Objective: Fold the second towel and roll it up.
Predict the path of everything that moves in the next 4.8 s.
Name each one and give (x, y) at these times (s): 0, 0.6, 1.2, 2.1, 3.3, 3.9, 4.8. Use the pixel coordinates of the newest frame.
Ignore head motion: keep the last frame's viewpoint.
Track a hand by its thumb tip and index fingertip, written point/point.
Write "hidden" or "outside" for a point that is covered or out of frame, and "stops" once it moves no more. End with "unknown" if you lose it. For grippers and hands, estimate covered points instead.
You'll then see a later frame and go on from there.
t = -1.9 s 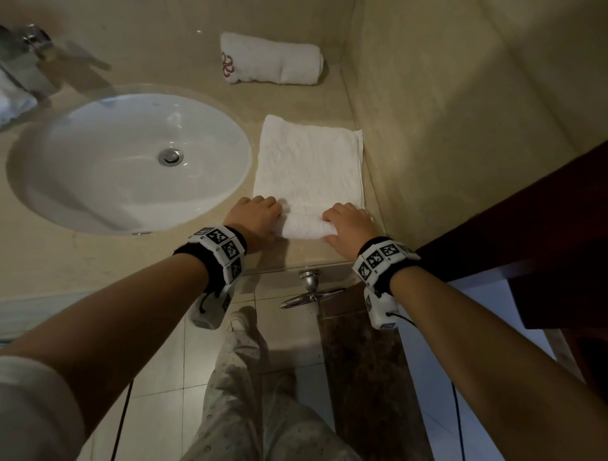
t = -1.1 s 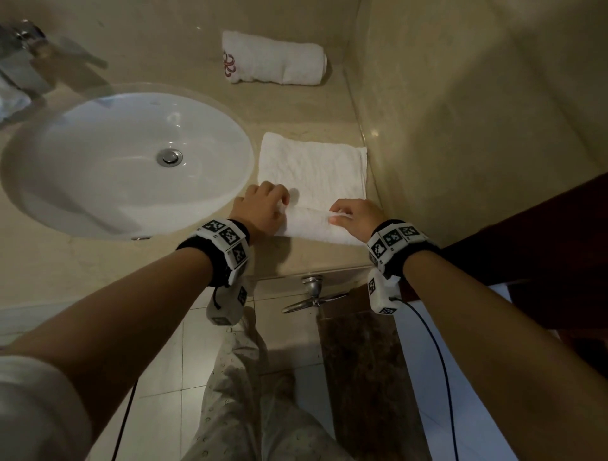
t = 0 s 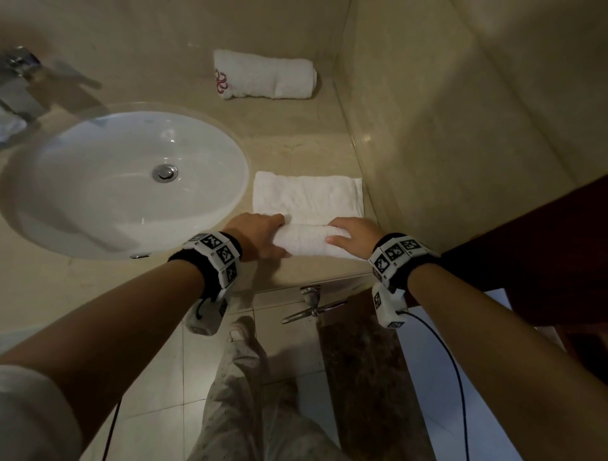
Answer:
plain white hand towel: (309, 221) (307, 213) (305, 203) (307, 170) (239, 115) (143, 70) (146, 62)
left hand: (291, 252)/(284, 223) (295, 234)/(283, 206) (294, 204)/(286, 190) (294, 160)/(295, 138) (211, 134)/(219, 99) (117, 90)/(109, 56) (115, 92)/(115, 44)
right hand: (326, 238)/(328, 229) (320, 224)/(321, 212) (311, 228)/(310, 195) (309, 196)/(316, 151) (268, 135)/(260, 98) (184, 85)/(167, 53) (184, 95)/(170, 52)

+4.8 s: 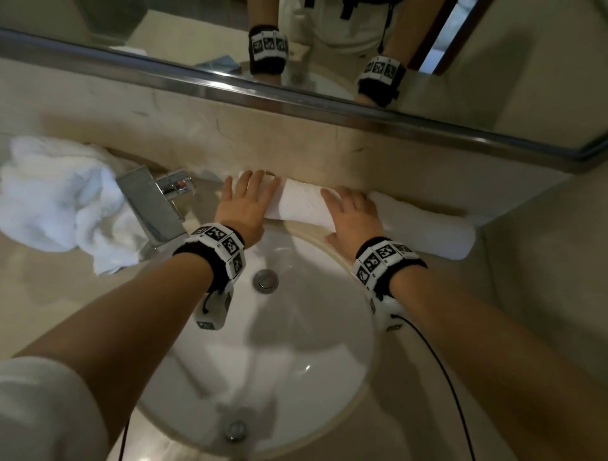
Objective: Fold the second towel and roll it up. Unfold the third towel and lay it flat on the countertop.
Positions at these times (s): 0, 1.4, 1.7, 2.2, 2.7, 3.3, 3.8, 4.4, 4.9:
plain white hand towel: (299, 202) (271, 221) stops
white towel with red flower logo: (68, 202) (68, 202) (82, 200) (105, 270) outside outside outside outside outside
left hand: (256, 222)/(273, 175) outside outside (49, 301)/(30, 190) unknown
right hand: (326, 238)/(326, 191) (91, 276)/(61, 205) (97, 253)/(90, 226) (26, 235)/(55, 217) unknown

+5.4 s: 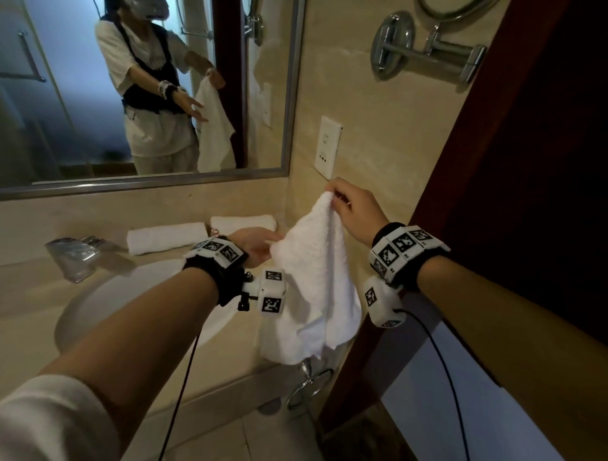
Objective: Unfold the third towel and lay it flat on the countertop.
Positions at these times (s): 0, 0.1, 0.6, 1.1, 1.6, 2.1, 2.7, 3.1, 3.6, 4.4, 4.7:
white towel with red flower logo: (312, 285) (316, 286) (298, 297) (283, 306) (282, 313) (296, 308) (289, 305) (286, 304) (284, 295) (263, 290) (259, 295)
left hand: (282, 243)/(287, 247) (276, 240)/(282, 240) (287, 217)/(293, 202) (246, 224)/(253, 202) (250, 255)/(258, 230) (305, 220)/(306, 220) (275, 221)/(278, 217) (280, 191)/(285, 199) (221, 157)/(232, 157) (184, 217)/(190, 225) (194, 245)/(192, 249)
right hand: (332, 195)/(326, 198) (338, 201)/(332, 204) (327, 237)/(322, 220) (314, 233)/(324, 239) (304, 203)/(312, 213) (309, 198)/(313, 190) (308, 188)/(307, 200) (292, 196)/(295, 200) (342, 256)/(346, 253) (315, 202)/(312, 203) (292, 224)/(291, 227)

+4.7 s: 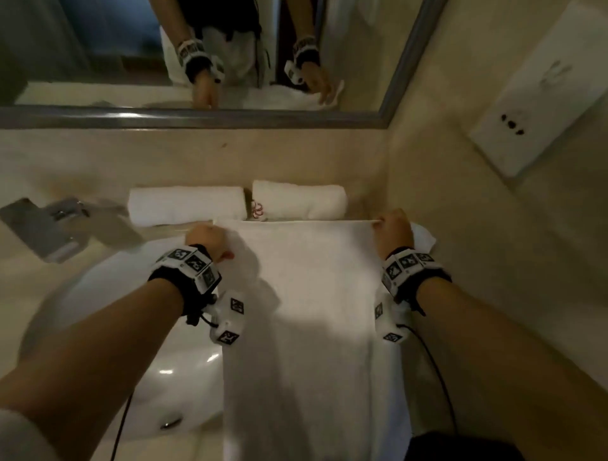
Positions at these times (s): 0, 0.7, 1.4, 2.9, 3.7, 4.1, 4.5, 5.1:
white towel with red flower logo: (312, 333) (314, 318) (321, 349) (324, 376) (329, 379) (319, 360) (335, 401) (332, 359)
left hand: (223, 232)/(220, 233) (232, 223)/(218, 223) (298, 338)/(291, 330) outside outside outside outside outside/(234, 419)
right hand: (382, 222)/(378, 225) (349, 232)/(353, 215) (398, 336)/(394, 333) (402, 451)/(401, 445) (408, 451)/(404, 441) (390, 457)/(393, 443) (399, 452)/(400, 445) (411, 404)/(427, 387)

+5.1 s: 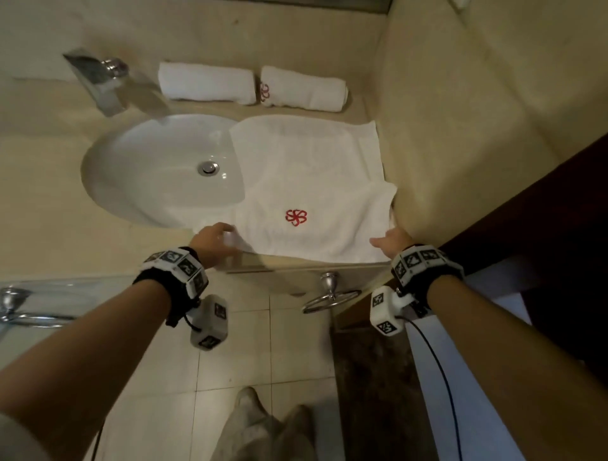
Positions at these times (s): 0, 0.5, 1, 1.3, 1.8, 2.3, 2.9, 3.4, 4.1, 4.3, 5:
white towel with red flower logo: (309, 195) (307, 186) (293, 177) (295, 172) (299, 183) (302, 190) (307, 193) (306, 194) (297, 192) (296, 190) (296, 187)
left hand: (237, 252)/(230, 229) (219, 222)/(221, 221) (209, 120)/(213, 125) (219, 96)/(221, 102) (228, 114)/(232, 118) (264, 114)/(272, 108) (291, 127)/(287, 123) (287, 129)/(286, 121) (231, 150)/(227, 149) (218, 147)/(219, 141) (225, 132)/(227, 128)
right hand: (370, 239)/(388, 237) (377, 240)/(387, 240) (405, 134)/(402, 135) (389, 115)/(391, 108) (373, 118)/(367, 124) (361, 134)/(360, 138) (362, 133)/(362, 146) (352, 134)/(368, 137) (350, 146)/(367, 142) (353, 146)/(369, 140) (363, 129)/(370, 134)

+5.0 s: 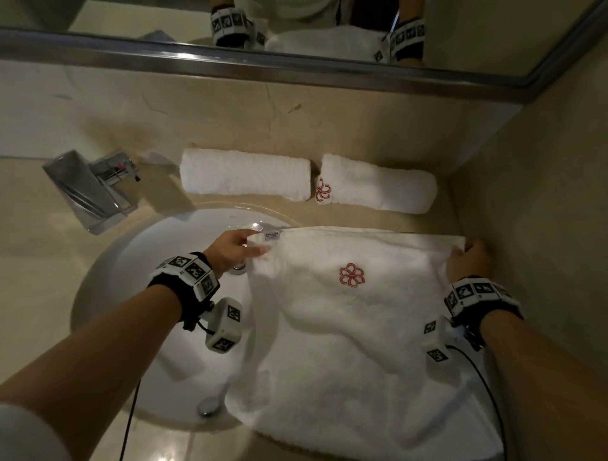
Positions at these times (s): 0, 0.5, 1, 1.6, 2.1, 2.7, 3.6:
white towel with red flower logo: (361, 337) (357, 336) (351, 335) (345, 316) (351, 297) outside (374, 384)
left hand: (266, 250)/(267, 237) (258, 235)/(252, 240) (261, 240)/(258, 238) (243, 197)/(240, 209) (203, 196)/(193, 215) unknown
right hand: (456, 248)/(463, 251) (460, 247)/(468, 248) (441, 247)/(445, 242) (465, 226)/(465, 227) (523, 207)/(525, 196) unknown

